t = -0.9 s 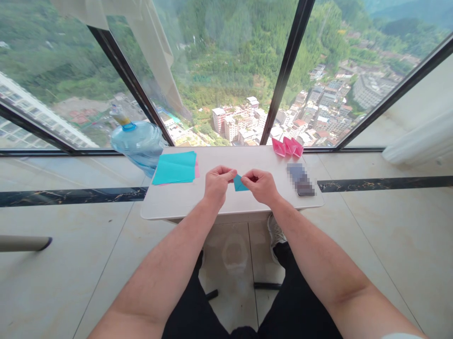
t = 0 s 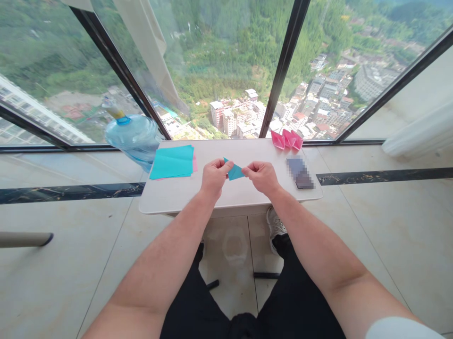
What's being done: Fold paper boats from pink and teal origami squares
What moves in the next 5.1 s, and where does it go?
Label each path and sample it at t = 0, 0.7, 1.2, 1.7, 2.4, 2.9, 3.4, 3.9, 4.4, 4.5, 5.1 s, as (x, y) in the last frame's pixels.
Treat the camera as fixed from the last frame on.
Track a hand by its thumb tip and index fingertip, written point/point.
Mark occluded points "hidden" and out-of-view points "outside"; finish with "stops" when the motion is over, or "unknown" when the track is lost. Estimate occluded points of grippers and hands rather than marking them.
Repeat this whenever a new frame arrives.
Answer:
folded teal origami paper: (235, 171) (231, 163) (242, 170) (243, 168) (243, 168) (241, 166) (236, 168) (243, 169) (238, 167) (234, 167) (239, 168)
left hand: (237, 163)/(231, 167) (240, 165)/(230, 168) (250, 173)/(240, 168) (245, 177)/(246, 164) (241, 171)/(243, 162) (243, 167)/(238, 161) (237, 171)/(238, 160) (243, 170)/(238, 160) (245, 170)/(239, 162) (241, 170)/(237, 159) (242, 170)/(242, 158)
right hand: (242, 169)/(244, 175) (241, 172)/(241, 176) (242, 170)/(242, 169) (245, 172)/(242, 170) (249, 170)/(243, 161) (249, 168)/(243, 164) (245, 172)/(242, 172) (250, 168)/(246, 166) (251, 173)/(246, 166) (250, 170)/(245, 165) (244, 166)/(246, 167)

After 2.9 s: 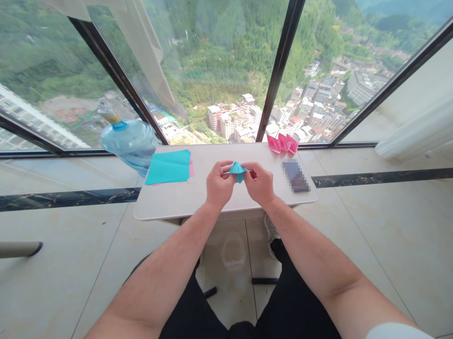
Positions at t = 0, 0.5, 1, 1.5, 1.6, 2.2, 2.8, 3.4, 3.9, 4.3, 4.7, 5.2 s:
folded teal origami paper: (237, 170) (233, 172) (240, 173) (235, 171) (230, 171) (235, 172) (233, 172) (234, 171) (233, 182) (234, 171) stops
left hand: (239, 172)/(235, 165) (234, 175)/(234, 164) (240, 175)/(234, 165) (241, 174)/(236, 167) (237, 174)/(233, 164) (239, 174)/(238, 163) (240, 175)/(235, 165) (240, 173)/(237, 166) (240, 179)/(239, 174) (233, 167)/(230, 165) (233, 168)/(235, 171) (235, 169)/(235, 173)
right hand: (246, 172)/(239, 169) (242, 177)/(239, 176) (247, 172)/(242, 170) (248, 177)/(242, 170) (247, 175)/(241, 170) (241, 170)/(243, 171) (240, 173)/(237, 168) (236, 175)/(238, 172) (242, 178)/(239, 176) (241, 173)/(244, 173) (239, 176)/(241, 177) (243, 174)/(242, 177)

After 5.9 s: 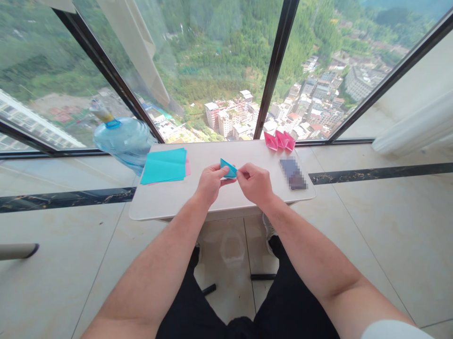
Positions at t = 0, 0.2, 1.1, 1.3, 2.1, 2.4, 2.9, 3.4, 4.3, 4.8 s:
left hand: (233, 167)/(234, 169) (234, 166)/(235, 171) (230, 165)/(230, 168) (231, 165)/(231, 169) (232, 165)/(232, 166) (232, 170)/(224, 164) (237, 169)/(232, 166) stops
right hand: (240, 172)/(240, 177) (242, 171)/(242, 178) (240, 174)/(236, 168) (236, 174)/(235, 173) (234, 173)/(236, 173) (237, 174)/(238, 173) (235, 170)/(236, 168) (236, 170)/(241, 166) (241, 170)/(241, 172) (238, 170)/(241, 165)

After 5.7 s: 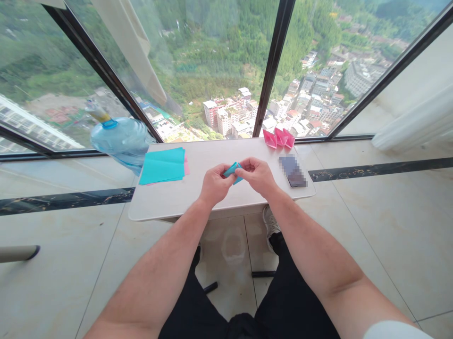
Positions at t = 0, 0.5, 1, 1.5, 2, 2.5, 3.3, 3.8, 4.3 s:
left hand: (240, 173)/(237, 174) (241, 173)/(236, 176) (241, 175)/(236, 176) (240, 179)/(238, 179) (239, 183)/(238, 181) (240, 176)/(234, 181) (239, 185)/(239, 183) (238, 183)/(236, 179) (233, 170)/(226, 168)
right hand: (235, 171)/(238, 169) (235, 171)/(237, 170) (236, 168)/(239, 169) (241, 163)/(243, 166) (241, 163)/(246, 168) (237, 168)/(241, 172) (241, 163)/(243, 168) (239, 166)/(242, 167) (235, 168)/(237, 169)

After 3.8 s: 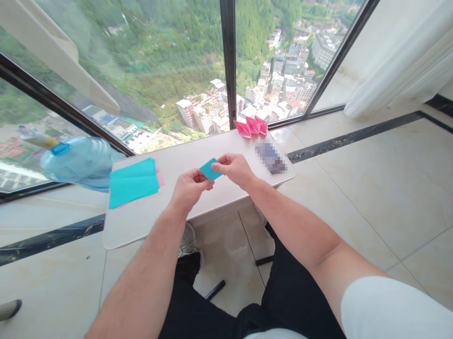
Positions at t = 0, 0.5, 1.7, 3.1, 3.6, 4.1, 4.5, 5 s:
folded teal origami paper: (210, 169) (204, 167) (201, 172) (202, 176) (203, 172) (205, 174) (206, 175) (208, 178)
left hand: (215, 184)/(213, 180) (206, 171)/(200, 171) (205, 180)/(205, 167) (205, 175)/(199, 175) (206, 174)/(198, 172) (210, 171)/(203, 175) (209, 172)/(203, 174) (205, 176)/(207, 181)
right hand: (211, 166)/(216, 166) (207, 169)/(211, 169) (204, 171)/(212, 167) (205, 183)/(205, 175) (203, 174)/(202, 170) (213, 177)/(207, 169) (213, 175)/(208, 172) (212, 173)/(215, 180)

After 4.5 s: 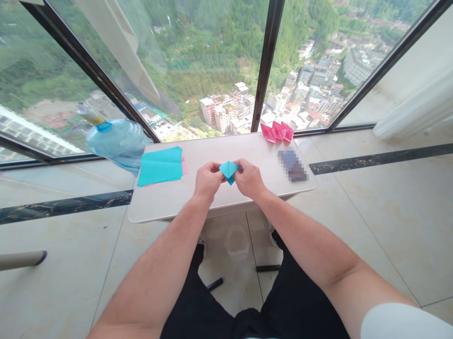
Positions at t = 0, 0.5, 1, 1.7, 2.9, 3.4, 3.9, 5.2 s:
left hand: (233, 168)/(226, 169) (228, 171)/(228, 177) (230, 170)/(229, 171) (233, 172)/(233, 172) (230, 173)/(229, 178) (226, 170)/(225, 177) (228, 177)/(227, 179) (222, 161)/(223, 162)
right hand: (235, 171)/(231, 168) (234, 169)/(236, 176) (232, 168)/(230, 172) (232, 168)/(228, 168) (235, 169)/(232, 172) (235, 172)/(229, 169) (235, 172)/(232, 175) (232, 169)/(226, 163)

